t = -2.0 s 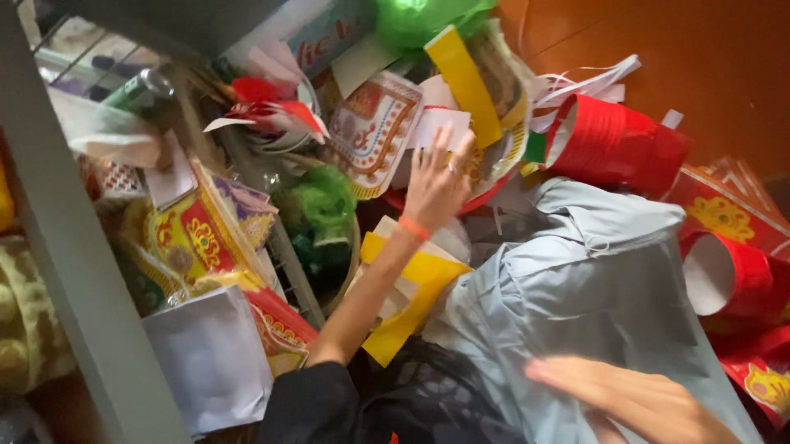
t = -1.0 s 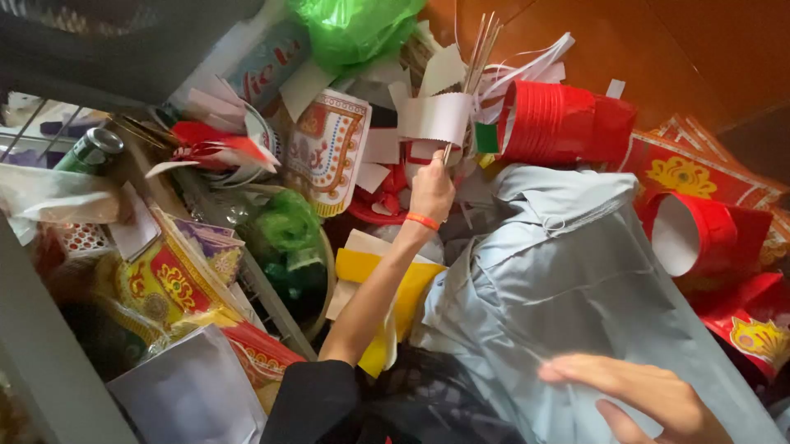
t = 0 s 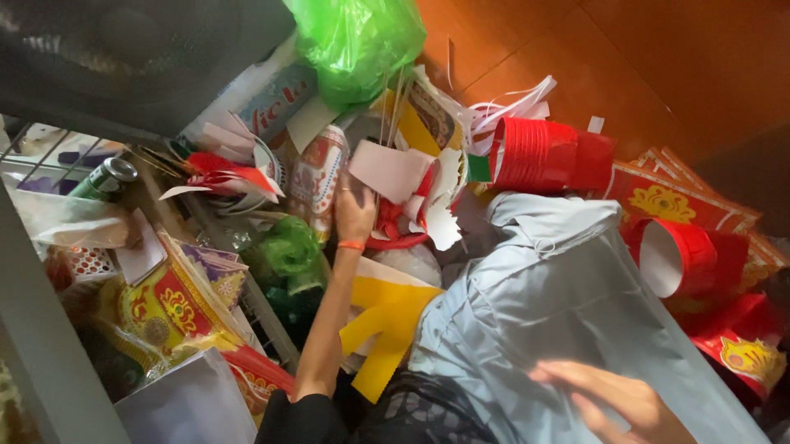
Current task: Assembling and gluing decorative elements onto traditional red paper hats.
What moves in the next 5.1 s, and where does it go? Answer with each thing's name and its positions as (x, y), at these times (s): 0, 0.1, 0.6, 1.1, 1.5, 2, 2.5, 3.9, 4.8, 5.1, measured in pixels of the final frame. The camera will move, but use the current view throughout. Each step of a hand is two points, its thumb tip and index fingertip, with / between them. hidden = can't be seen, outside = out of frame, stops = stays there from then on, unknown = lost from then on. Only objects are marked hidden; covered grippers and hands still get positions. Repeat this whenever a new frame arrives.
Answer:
stack of grey-backed rounded cutouts: hidden hidden hidden hidden hidden hidden hidden hidden (396, 179) (418, 186)
bundle of thin bamboo sticks: (394, 111) (394, 111) (394, 111) (421, 113) (459, 126) (457, 128) (438, 142) stops
stack of pale pink paper strips: (388, 171) (379, 171) (387, 179) (411, 166) (425, 164) (400, 176) (391, 180) stops
white and orange patterned paper stack: (316, 179) (313, 176) (326, 182) (326, 182) (326, 182) (326, 182) (326, 182) (326, 160) (339, 157) (338, 170)
left hand: (366, 188)/(345, 169) (353, 187)/(336, 167) (391, 208)/(365, 187) (424, 204)/(403, 177) (437, 215)/(425, 180) (427, 218)/(421, 194) (410, 228)/(397, 217) (387, 214)/(384, 202) (389, 199)/(378, 178) (412, 229)/(402, 213)
right hand: (580, 396)/(549, 364) (579, 394)/(549, 363) (585, 400)/(551, 366) (577, 399)/(550, 366) (569, 397)/(544, 363) (582, 414)/(554, 379) outside/(581, 412) (592, 429)/(568, 388) (476, 265)/(464, 246) (410, 218)/(427, 203)

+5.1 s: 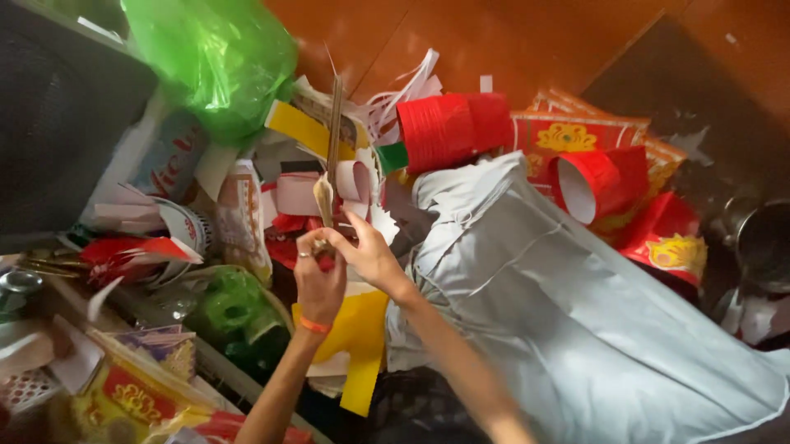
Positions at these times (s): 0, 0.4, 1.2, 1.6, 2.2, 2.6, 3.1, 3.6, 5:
stack of grey-backed rounded cutouts: (325, 201) (348, 229) (458, 213) (523, 235) (582, 261) (573, 259) (545, 185) (511, 130) (564, 139)
red and yellow paper hat wing: hidden hidden hidden hidden hidden hidden (733, 324) (735, 322) (651, 193)
red and yellow paper hat wing: hidden hidden hidden hidden hidden hidden (761, 322) (780, 313) (666, 202)
gold fan-shaped paper ornament: hidden (338, 221) (320, 238) stops
left hand: (336, 245)/(320, 234) (336, 248)/(320, 232) (331, 249)/(325, 226) (527, 224)/(550, 201) (601, 255)/(601, 256) (624, 271)/(616, 270) (596, 173)/(588, 177) (531, 111)/(520, 101) (659, 193)/(655, 188)
right hand: (330, 235)/(345, 211) (348, 234)/(341, 228) (484, 212)/(476, 182) (572, 236)/(590, 208) (660, 283)/(678, 266) (682, 293)/(689, 281) (749, 339)/(770, 338) (726, 359)/(751, 350) (659, 283)/(683, 263)

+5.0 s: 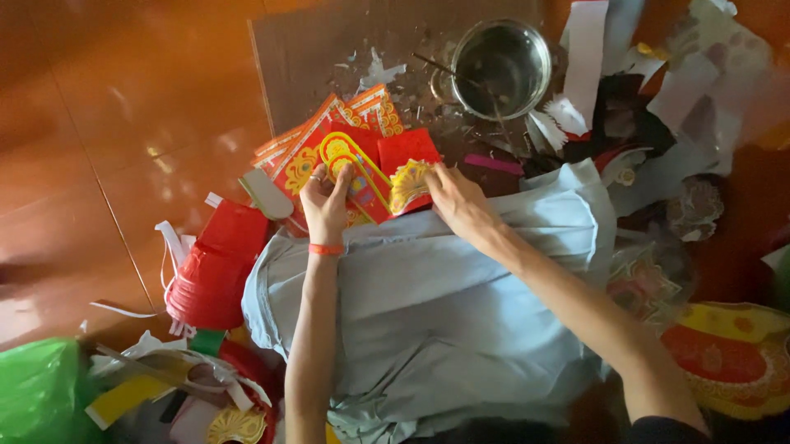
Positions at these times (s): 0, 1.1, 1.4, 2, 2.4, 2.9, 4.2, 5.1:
red paper hat with gold crest: (410, 170) (418, 182) (418, 182) (418, 182) (418, 182) (418, 182) (418, 182) (413, 224)
plain red paper hat: (352, 154) (352, 154) (352, 154) (321, 166) (316, 156) stops
red and yellow paper hat wing: (346, 170) (377, 122) (365, 131) (379, 154) (375, 168) (378, 168) (382, 168) (385, 169)
red and yellow paper hat wing: (362, 163) (394, 105) (410, 114) (408, 129) (404, 145) (414, 153) stops
left hand: (347, 168)/(346, 162) (374, 116)/(368, 128) (360, 124)/(362, 126) (367, 144)/(365, 142) (363, 159)/(366, 159) (365, 160)/(370, 160) (368, 162)/(367, 175) (373, 162)/(371, 173)
right hand: (439, 199)/(432, 171) (404, 116)/(408, 112) (419, 122)/(420, 121) (414, 138)/(415, 135) (415, 159)/(416, 154) (420, 172)/(420, 158) (422, 173)/(424, 154) (409, 185)/(416, 155)

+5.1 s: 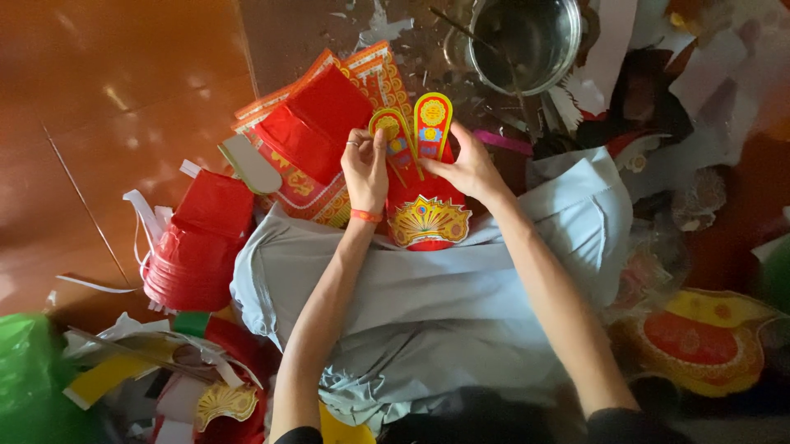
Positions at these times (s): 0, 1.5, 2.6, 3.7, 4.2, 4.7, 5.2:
wooden glue brush: (518, 92) (520, 75) (557, 113) (491, 193) (474, 196) (481, 186) (529, 59)
left hand: (380, 132)/(377, 144) (366, 142)/(382, 134) (350, 140)/(375, 139) (394, 146)/(399, 148) stops
right hand: (420, 161)/(429, 125) (511, 100)/(535, 60) (596, 174)/(587, 145) (549, 224)/(523, 198) (530, 221)/(504, 200) (551, 215)/(523, 195) (530, 87)/(548, 58)

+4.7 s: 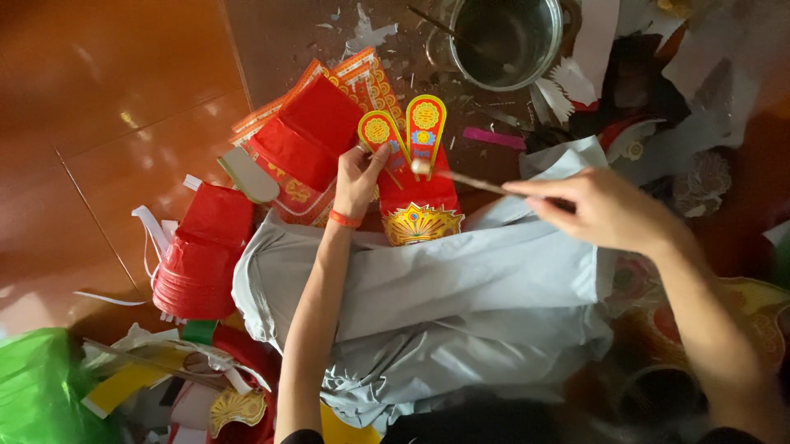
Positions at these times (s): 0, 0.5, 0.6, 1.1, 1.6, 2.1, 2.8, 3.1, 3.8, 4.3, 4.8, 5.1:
red paper hat with gold crest: (420, 205) (420, 203) (418, 201) (414, 197) (418, 190) stops
red and yellow paper hat wing: (423, 131) (419, 130) (418, 129) (412, 121) (410, 117) (413, 123) (418, 122) (418, 125) stops
wooden glue brush: (469, 181) (517, 51) hidden hidden hidden hidden (507, 95) stops
left hand: (386, 147)/(392, 143) (383, 146)/(389, 144) (382, 147)/(389, 143) (378, 140)/(384, 137) (380, 133)/(387, 132) (384, 136)/(391, 134) (383, 138)/(390, 135) (385, 139)/(392, 135) (384, 140)/(390, 140) (387, 141)/(394, 138) (384, 138)/(392, 137) (361, 145)/(374, 148)
right hand: (537, 206)/(509, 188) (513, 81)/(529, 51) (508, 86)/(537, 51) (447, 174)/(442, 151) (414, 112)/(408, 105) (413, 119)/(409, 112) (423, 117)/(430, 109) (422, 120)/(421, 117) (421, 125)/(420, 121) (421, 130)/(419, 127) (421, 130)/(420, 130) (423, 121)/(422, 124)

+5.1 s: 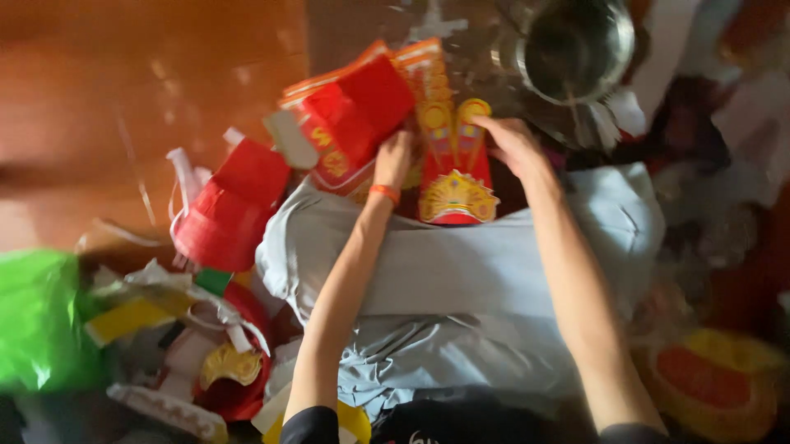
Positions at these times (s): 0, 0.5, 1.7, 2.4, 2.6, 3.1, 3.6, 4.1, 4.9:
gold fan-shaped paper ornament: (230, 365) (230, 365) (240, 359) (225, 368) (198, 374) (371, 222) (435, 138) (445, 138) (439, 145)
white and orange patterned paper stack: (167, 411) (167, 411) (167, 411) (123, 423) (144, 396) (144, 396) (144, 396) (144, 396) hidden
left hand: (407, 134)/(418, 139) (283, 305)/(304, 290) (223, 395)/(192, 371) (173, 414)/(159, 400) outside/(116, 415) (332, 216)/(324, 195) (360, 132)/(375, 122) (379, 129)/(402, 120) (399, 144)/(394, 145)
right hand: (475, 120)/(472, 123) (491, 107)/(488, 115) (501, 105)/(488, 114) (522, 101)/(508, 102) (537, 101)/(521, 98) (406, 260)/(390, 229) (469, 153)/(471, 157) (471, 146)/(457, 138) (475, 146)/(479, 147)

